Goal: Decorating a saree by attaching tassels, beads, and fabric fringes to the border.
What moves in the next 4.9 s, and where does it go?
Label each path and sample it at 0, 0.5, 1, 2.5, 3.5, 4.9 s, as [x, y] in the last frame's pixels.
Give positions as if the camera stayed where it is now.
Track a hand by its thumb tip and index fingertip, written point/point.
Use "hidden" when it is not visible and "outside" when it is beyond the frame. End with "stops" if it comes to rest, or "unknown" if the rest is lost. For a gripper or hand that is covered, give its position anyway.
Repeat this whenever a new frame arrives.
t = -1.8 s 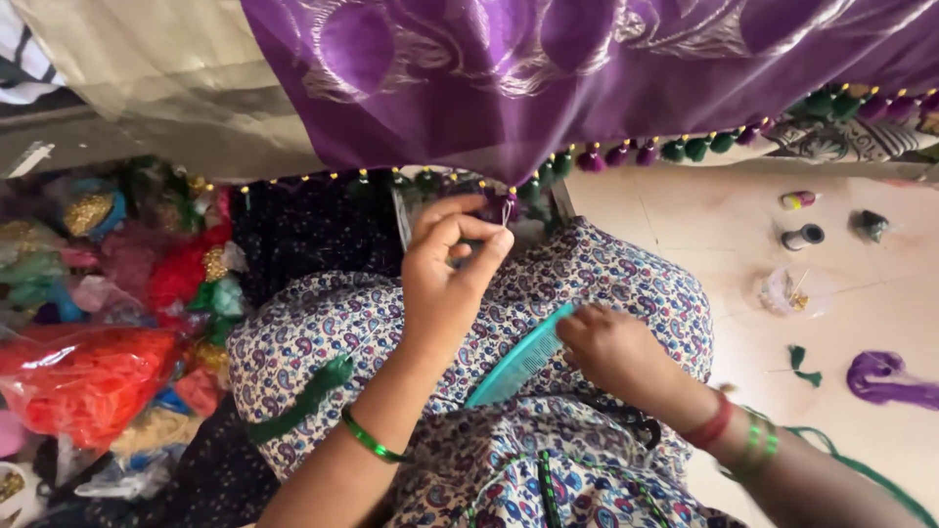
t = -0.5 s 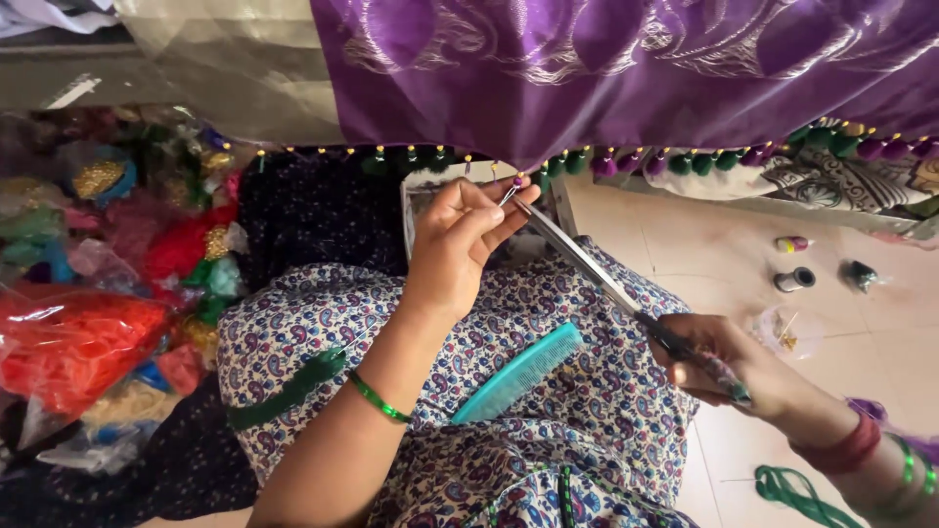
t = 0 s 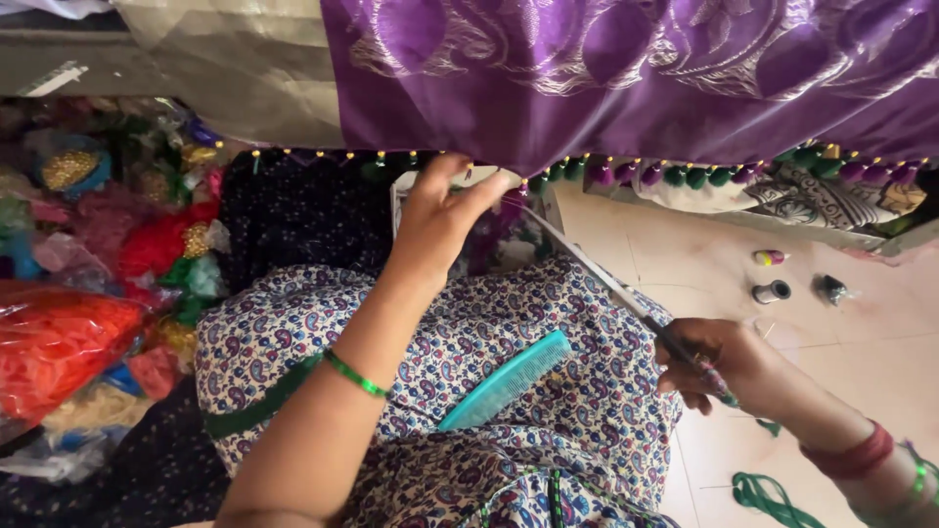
black-handled scissors: [638, 312] [676, 266] [604, 223] hidden [573, 409] [573, 409]
purple silk thread bundle: [499, 220] [521, 199] [513, 203] [431, 322] [532, 309] hidden
left hand: [501, 178]/[504, 156] [520, 201]/[532, 203] [516, 208]/[530, 206] [394, 369]/[410, 379] [525, 342]/[501, 350] [492, 336]/[488, 334]
right hand: [661, 377]/[658, 361] [689, 344]/[725, 307] [620, 302]/[658, 251] [480, 290]/[468, 286] [611, 261]/[603, 260] [689, 338]/[674, 307]

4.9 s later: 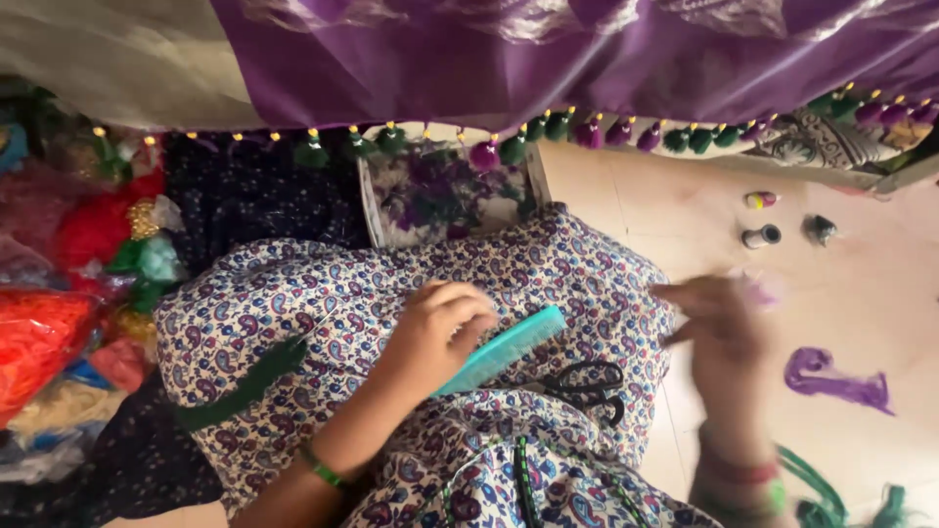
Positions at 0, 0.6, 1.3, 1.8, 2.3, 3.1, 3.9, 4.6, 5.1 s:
teal plastic comb: [499, 352] [499, 352] [471, 222] [591, 166] [629, 345] [750, 282] [639, 273] [661, 271] [578, 299]
purple silk thread bundle: hidden [398, 346] [303, 298] [315, 276] [636, 301] [639, 304] [617, 307] [611, 310] [625, 295]
left hand: [492, 319]/[487, 316] [507, 353]/[505, 338] [248, 302]/[259, 289] [290, 293]/[294, 283] [589, 283]/[606, 278] [578, 346]/[583, 353] [546, 328]/[548, 334] [544, 336]/[544, 340] [545, 337]/[546, 340]
right hand: [702, 318]/[688, 286] [512, 345]/[514, 331] [519, 265]/[507, 255] [607, 187]/[620, 176] [660, 361]/[658, 342] [722, 315]/[716, 325] [695, 326]/[695, 317] [662, 336]/[666, 330] [661, 338]/[663, 327]

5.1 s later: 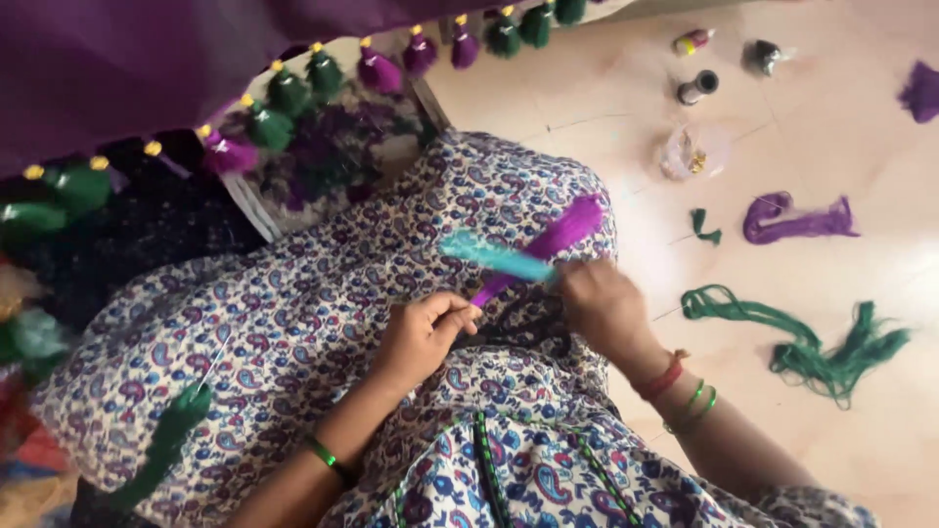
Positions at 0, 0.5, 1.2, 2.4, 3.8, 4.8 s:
teal plastic comb: [502, 260] [648, 183] [588, 201] [514, 273] [367, 407] [367, 407]
purple silk thread bundle: [540, 246] [535, 262] [533, 264] [540, 253] hidden [486, 227]
left hand: [470, 316]/[473, 318] [463, 313]/[466, 315] [459, 309]/[466, 310] [459, 313]/[464, 314] [410, 309]/[378, 245] [362, 177]/[358, 175]
right hand: [593, 275]/[591, 264] [634, 239]/[641, 231] [609, 259]/[615, 240] [595, 292]/[586, 280] [407, 294]/[384, 284] [616, 128]/[621, 128]

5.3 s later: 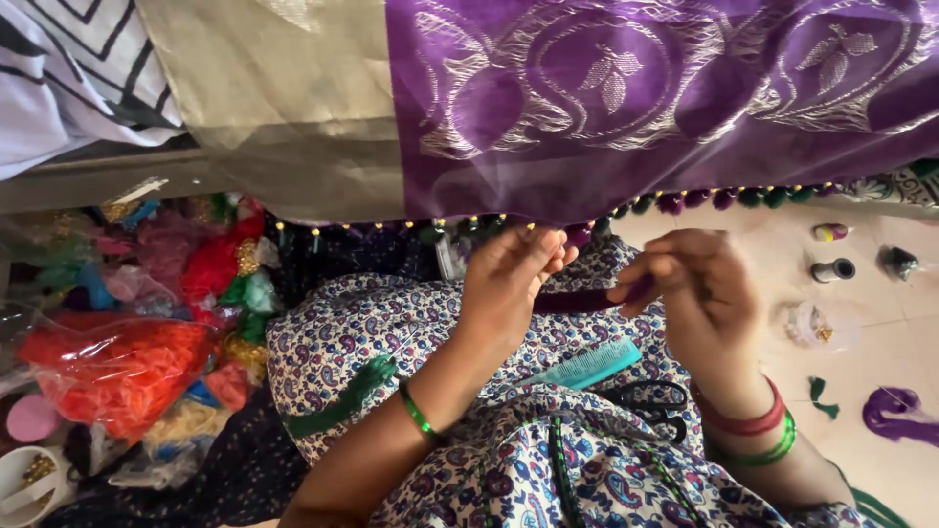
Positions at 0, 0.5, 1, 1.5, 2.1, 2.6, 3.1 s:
purple silk thread bundle: [590, 299] [576, 255] hidden hidden hidden hidden [630, 273]
left hand: [553, 238]/[562, 243] [556, 247]/[558, 252] [570, 275]/[570, 264] [571, 278]/[571, 272] [574, 279]/[573, 272] [572, 268]/[592, 263] [598, 260]/[613, 273]
right hand: [666, 259]/[660, 249] [604, 262]/[590, 239] [615, 264]/[599, 242] [622, 268]/[599, 244] [608, 266]/[602, 248] [624, 268]/[629, 262] [657, 238]/[663, 248]

